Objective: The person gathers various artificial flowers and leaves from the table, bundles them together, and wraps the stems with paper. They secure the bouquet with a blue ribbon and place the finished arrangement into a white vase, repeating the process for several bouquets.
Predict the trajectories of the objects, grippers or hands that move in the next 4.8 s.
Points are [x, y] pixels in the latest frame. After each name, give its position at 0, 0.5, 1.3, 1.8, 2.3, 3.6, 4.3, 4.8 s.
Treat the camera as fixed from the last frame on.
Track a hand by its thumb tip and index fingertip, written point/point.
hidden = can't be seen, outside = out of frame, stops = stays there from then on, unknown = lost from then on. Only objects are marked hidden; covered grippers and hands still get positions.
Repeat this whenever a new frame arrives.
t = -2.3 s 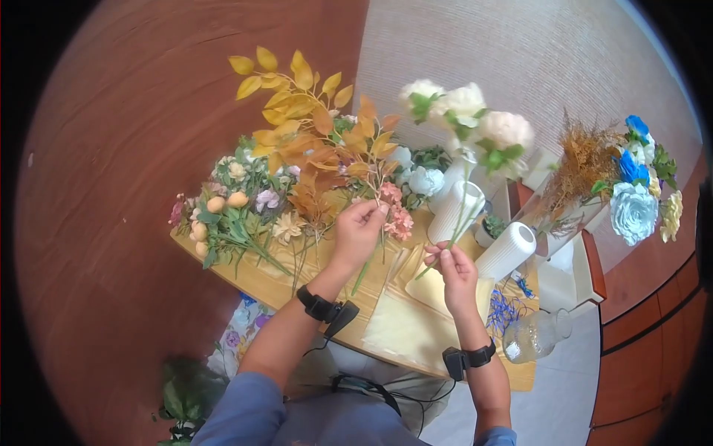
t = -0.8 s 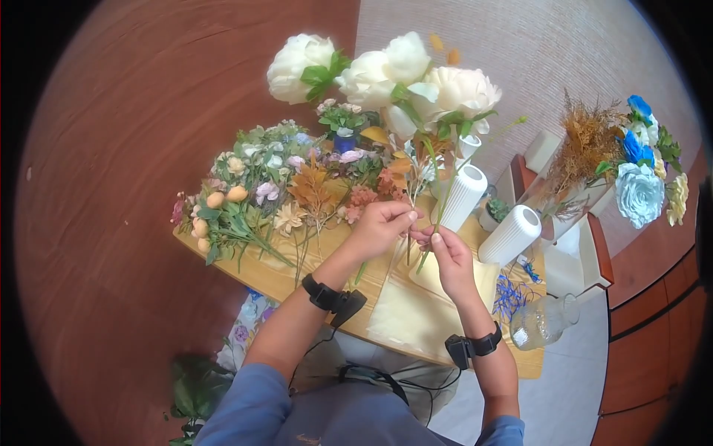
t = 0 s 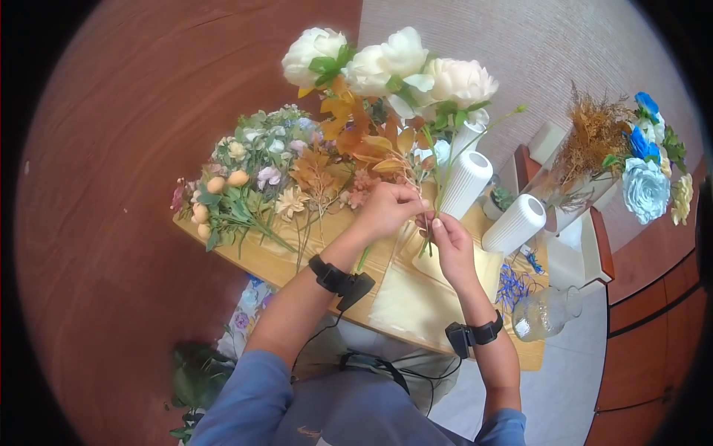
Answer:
white peony bunch: [407, 84] [396, 85] [423, 102] [396, 142] [396, 133] [404, 97] [440, 99] [455, 99]
tall yellow-orange leaf branch: [370, 134] [360, 149] [449, 160] [501, 139] [501, 155] [476, 109] [517, 119] [526, 135]
coral pink blossom stem: [361, 190] [361, 190] [361, 190] [361, 190] [361, 190] [361, 190] [360, 164] [319, 131]
left hand: [423, 204]/[423, 210] [420, 198]/[417, 206] [432, 220]/[424, 228] [449, 230]/[441, 231] [453, 231]/[445, 230] [356, 207]/[355, 204] [353, 215]/[347, 220] [354, 204]/[354, 199]
right hand: [436, 221]/[425, 213] [442, 222]/[432, 213] [435, 231]/[425, 224] [442, 239]/[438, 230] [442, 243]/[440, 235] [451, 207]/[447, 214] [474, 215]/[470, 220] [473, 216]/[468, 221]

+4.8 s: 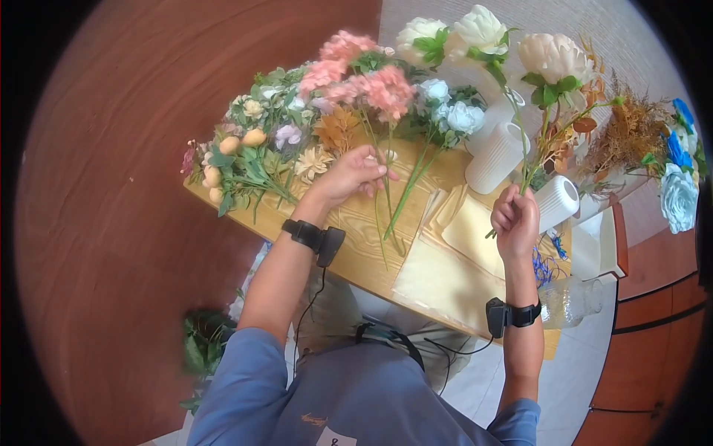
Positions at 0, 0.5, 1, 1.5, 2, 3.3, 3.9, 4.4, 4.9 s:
white peony bunch: [507, 65] [513, 75] [540, 105] [511, 94] [528, 79] [541, 80] [541, 81] [541, 81] [518, 90]
tall yellow-orange leaf branch: [579, 117] [572, 119] [570, 136] [543, 119] [561, 109] [569, 101] [566, 104] [563, 109] [564, 136]
coral pink blossom stem: [359, 80] [350, 37] [467, 36] [477, 33] [482, 35] [511, 31] [508, 31] [508, 34] [547, 47]
lilac flower stem: [383, 103] [383, 103] [383, 103] [383, 103] [383, 103] [383, 103] [380, 104] [412, 88] [434, 98]
left hand: [385, 169]/[385, 163] [410, 144]/[411, 131] [475, 144]/[476, 136] [479, 151]/[477, 143] [420, 131]/[424, 129] [354, 168]/[351, 169] [354, 175]/[342, 168] [345, 163]/[341, 164] [356, 163]/[342, 164]
right hand: [517, 194]/[511, 199] [506, 191]/[499, 195] [492, 193]/[479, 188] [477, 204]/[463, 196] [499, 198]/[488, 201] [509, 193]/[497, 198] [508, 193]/[496, 199] [506, 195]/[494, 200] [522, 199]/[508, 205]

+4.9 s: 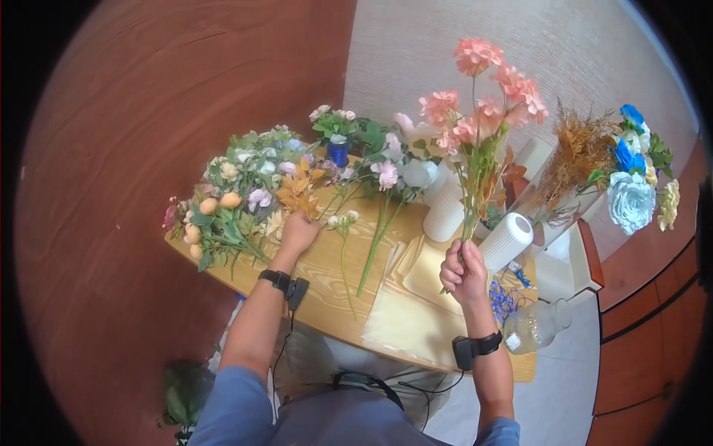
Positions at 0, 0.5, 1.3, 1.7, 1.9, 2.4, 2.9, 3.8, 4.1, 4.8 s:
white peony bunch: [457, 145] [442, 144] [446, 151] [445, 153] [449, 150] [481, 129] [466, 139] [462, 147] [464, 148] [472, 136]
tall yellow-orange leaf branch: [501, 178] [495, 181] [499, 182] [498, 186] [499, 186] [496, 160] [479, 165] [504, 157] [508, 170] [446, 154]
coral pink blossom stem: [485, 98] [481, 93] [483, 101] [482, 99] [487, 99] [447, 87] [445, 98] [426, 89] [436, 91] [394, 100]
lilac flower stem: [390, 158] [387, 171] [386, 184] [393, 179] [378, 135] [341, 86] [384, 124] [369, 128] [380, 100] [362, 102]
left hand: [321, 224]/[309, 225] [318, 227]/[311, 228] [317, 218]/[317, 219] [328, 224]/[323, 223] [333, 218]/[332, 222] [362, 207]/[363, 211] [414, 236]/[413, 242] [433, 242]/[427, 232] [444, 242]/[434, 239] [424, 237]/[425, 245]
right hand: [468, 241]/[455, 249] [472, 240]/[458, 248] [473, 243]/[460, 251] [474, 245]/[461, 253] [473, 244]/[460, 252] [449, 228]/[436, 234] [432, 231]/[418, 232] [428, 245]/[419, 244] [428, 248]/[419, 255] [419, 253]/[414, 257]

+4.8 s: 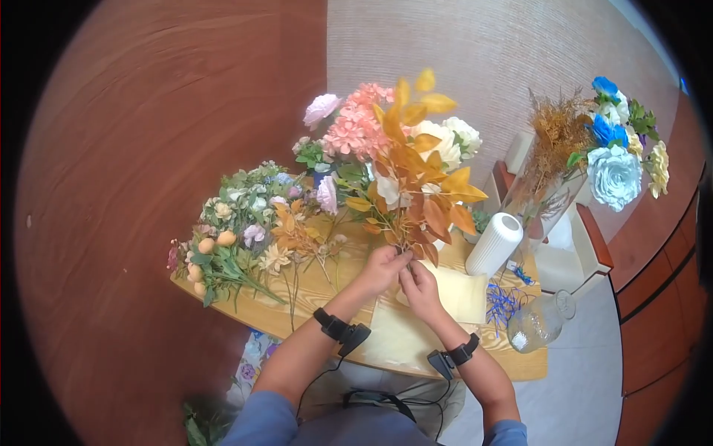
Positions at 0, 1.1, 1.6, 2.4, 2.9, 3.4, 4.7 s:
white peony bunch: [440, 145] [423, 156] [416, 132] [424, 119] [427, 119] [445, 114] [444, 118]
tall yellow-orange leaf branch: [418, 167] [348, 169] [331, 142] [340, 136] [332, 145] [330, 138] [368, 160]
coral pink blossom stem: [360, 125] [378, 110] [366, 82] [375, 76] [379, 77] [393, 66] [399, 74]
lilac flower stem: [324, 134] [345, 95] [337, 70] [349, 65] [356, 64] [368, 49] [384, 58]
white flower and fern bunch: [254, 183] [254, 183] [254, 183] [250, 182] [245, 134] [209, 117] [296, 102]
left hand: [407, 251]/[411, 259] [407, 250]/[417, 254] [319, 240]/[323, 244] [268, 179]/[271, 178] [275, 176]/[277, 172] [273, 167]/[276, 163] [350, 230]/[353, 227]
right hand: [404, 268]/[401, 272] [408, 261]/[403, 271] [402, 241]/[396, 251] [408, 229]/[402, 239] [405, 227]/[399, 238] [409, 222]/[403, 230] [412, 211]/[404, 219]

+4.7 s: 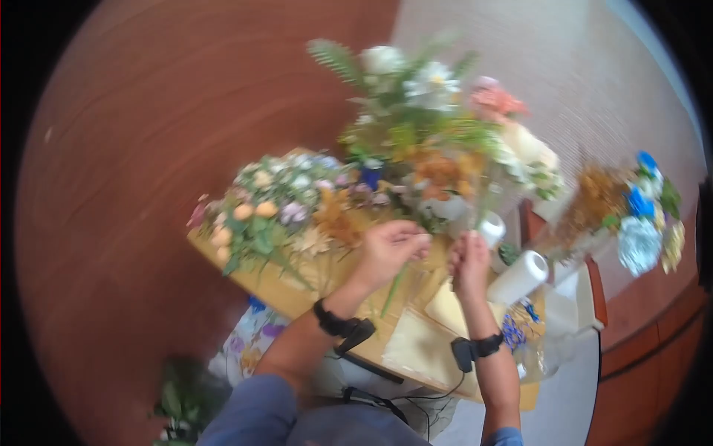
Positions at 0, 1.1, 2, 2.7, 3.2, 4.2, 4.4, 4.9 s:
white peony bunch: [521, 156] [511, 167] [507, 171] [510, 170] [510, 172] stops
tall yellow-orange leaf branch: [443, 173] [428, 154] [421, 158] [427, 161] [425, 163] [423, 166] stops
coral pink blossom stem: [494, 104] [482, 111] [478, 115] [478, 117] [477, 118] [480, 122] [480, 122] [485, 126]
lilac flower stem: [485, 85] [467, 92] [463, 96] [462, 98] [464, 99] [465, 103] [465, 104] [473, 107]
white flower and fern bunch: [407, 98] [301, 176] stops
peach rosebud bunch: hidden [239, 230] [260, 184] [238, 158] [250, 177] stops
small pale yellow flower stem: hidden hidden hidden hidden hidden [285, 192] [284, 181] [308, 128]
left hand: [422, 235]/[423, 233] [284, 230]/[276, 245] [291, 229]/[288, 237] [261, 193]/[259, 201] [260, 199]/[253, 203] [290, 191]/[289, 197] [284, 177]/[279, 185] [287, 168]/[287, 176]
right hand: [473, 231]/[462, 237] [469, 242]/[459, 248] [465, 248]/[456, 253] stops

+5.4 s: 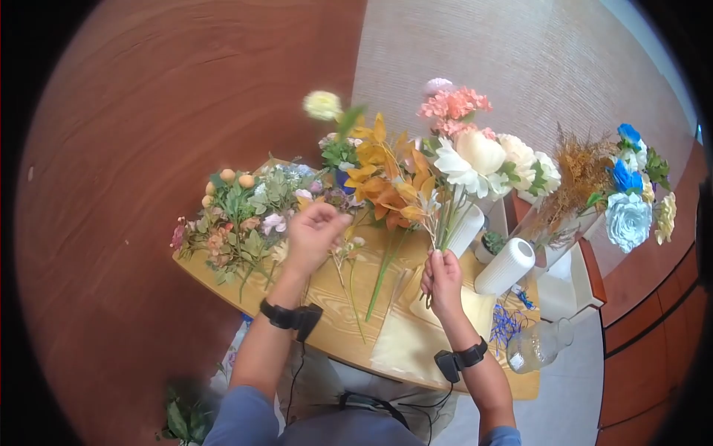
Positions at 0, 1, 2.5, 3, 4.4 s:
white peony bunch: [490, 165] [484, 164] [476, 162] [453, 161] [514, 174]
tall yellow-orange leaf branch: [390, 178] [378, 167] [370, 174] [374, 174] [422, 172]
coral pink blossom stem: [455, 109] [453, 102] [441, 104] [407, 105] [471, 103]
lilac flower stem: [439, 87] [439, 80] [425, 79] [388, 78] hidden
small pale yellow flower stem: [328, 111] [409, 148] [410, 133] [385, 152] hidden
left hand: [345, 216]/[338, 216] [413, 244]/[410, 247] [420, 241]/[413, 238] [425, 239]/[425, 250] [347, 262]/[343, 265]
right hand: [436, 251]/[430, 256] [423, 246]/[417, 249] [427, 252]/[420, 260] [410, 265]/[403, 262] [453, 261]/[448, 268]

